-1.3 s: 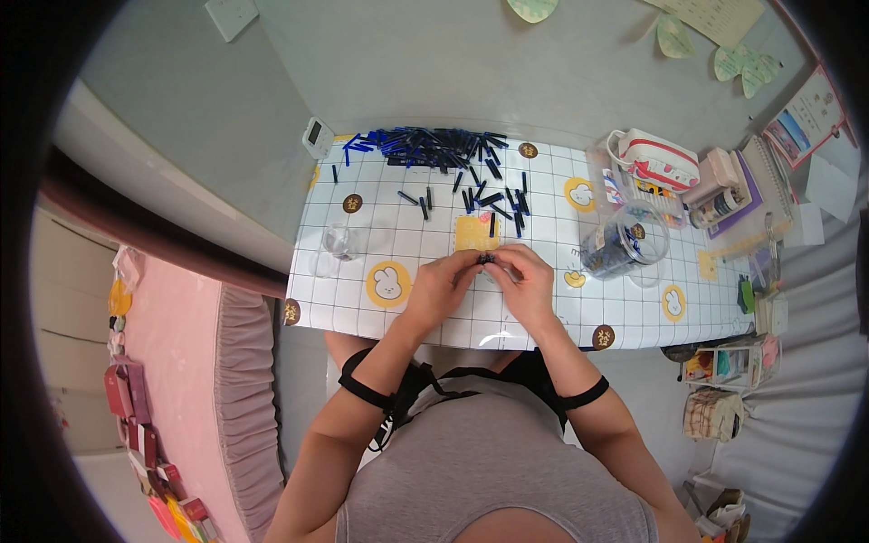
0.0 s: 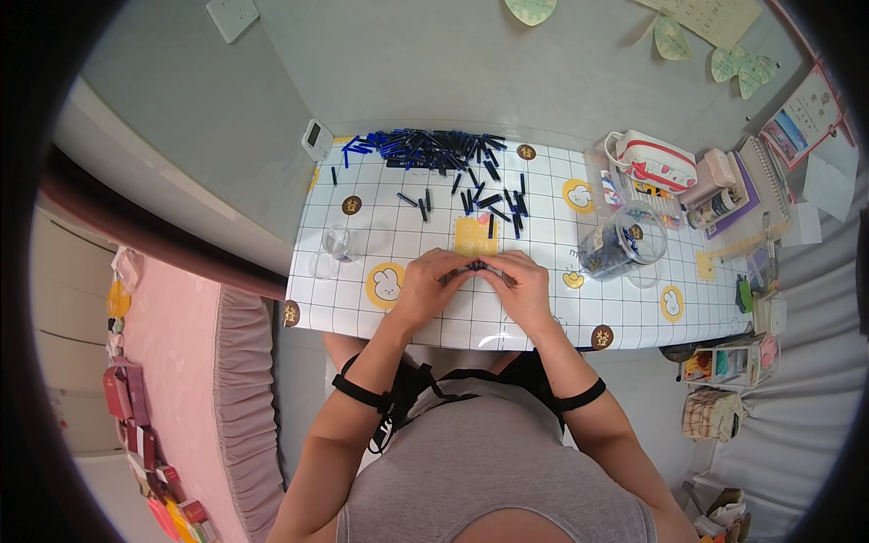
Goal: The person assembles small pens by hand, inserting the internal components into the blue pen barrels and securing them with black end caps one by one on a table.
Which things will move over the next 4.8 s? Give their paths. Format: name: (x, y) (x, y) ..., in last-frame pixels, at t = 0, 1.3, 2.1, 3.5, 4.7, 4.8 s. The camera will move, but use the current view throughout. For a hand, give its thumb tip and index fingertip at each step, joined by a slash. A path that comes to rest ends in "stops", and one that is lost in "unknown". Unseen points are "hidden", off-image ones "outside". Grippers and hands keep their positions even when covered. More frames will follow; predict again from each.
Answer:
bunch of dark blue pen parts: (477, 266) (482, 270) (643, 239) hidden hidden hidden
dark blue pen barrel: (467, 201) (467, 201) (467, 201) (455, 188) (451, 226) (450, 227)
left hand: (470, 275)/(475, 257) (474, 276)/(476, 264) (631, 240)/(633, 226) (467, 204)/(469, 188) (449, 235)/(451, 215) (448, 235)/(449, 216)
right hand: (480, 274)/(482, 256) (482, 276)/(487, 266) (642, 249)/(654, 236) (481, 248)/(482, 237) (472, 207)/(491, 189) (472, 208)/(495, 190)

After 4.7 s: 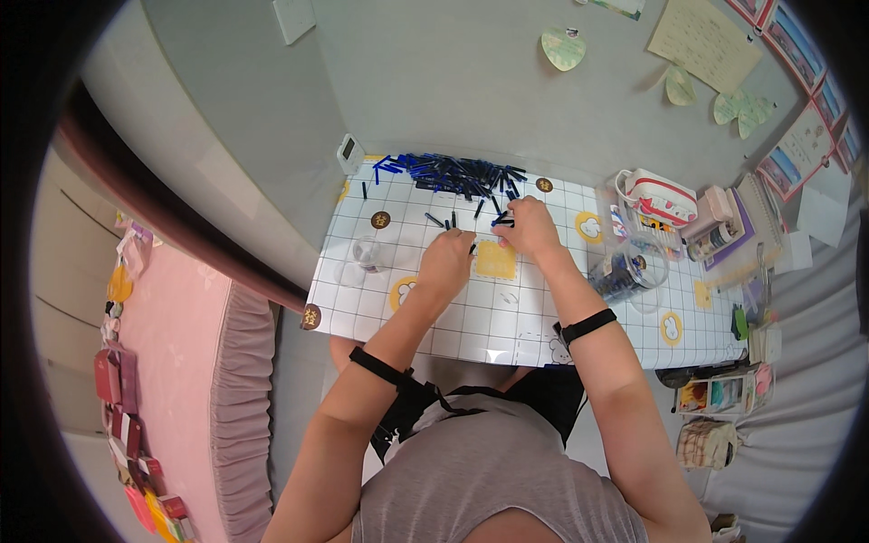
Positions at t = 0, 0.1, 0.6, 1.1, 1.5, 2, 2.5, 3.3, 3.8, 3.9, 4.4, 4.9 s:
dark blue pen barrel: (471, 248) (471, 250) (464, 250) (441, 253) (450, 264) (461, 273) (467, 277) (494, 288) (489, 291) stops
dark blue pen barrel: hidden hidden hidden hidden (482, 280) (492, 271) (492, 282) (503, 290) (498, 293) stops
left hand: (469, 257)/(472, 238) (469, 257)/(470, 239) (463, 258)/(463, 243) (441, 261)/(442, 248) (448, 272)/(450, 257) (463, 279)/(455, 270) (464, 294)/(457, 285) (490, 295)/(488, 284) (482, 299)/(486, 286) stops
right hand: (492, 233)/(510, 217) (491, 234)/(513, 219) (490, 232)/(510, 222) (485, 241)/(478, 236) (491, 267)/(480, 270) (493, 285)/(503, 274) (497, 295)/(503, 290) (500, 298)/(501, 285) (495, 300)/(499, 289) stops

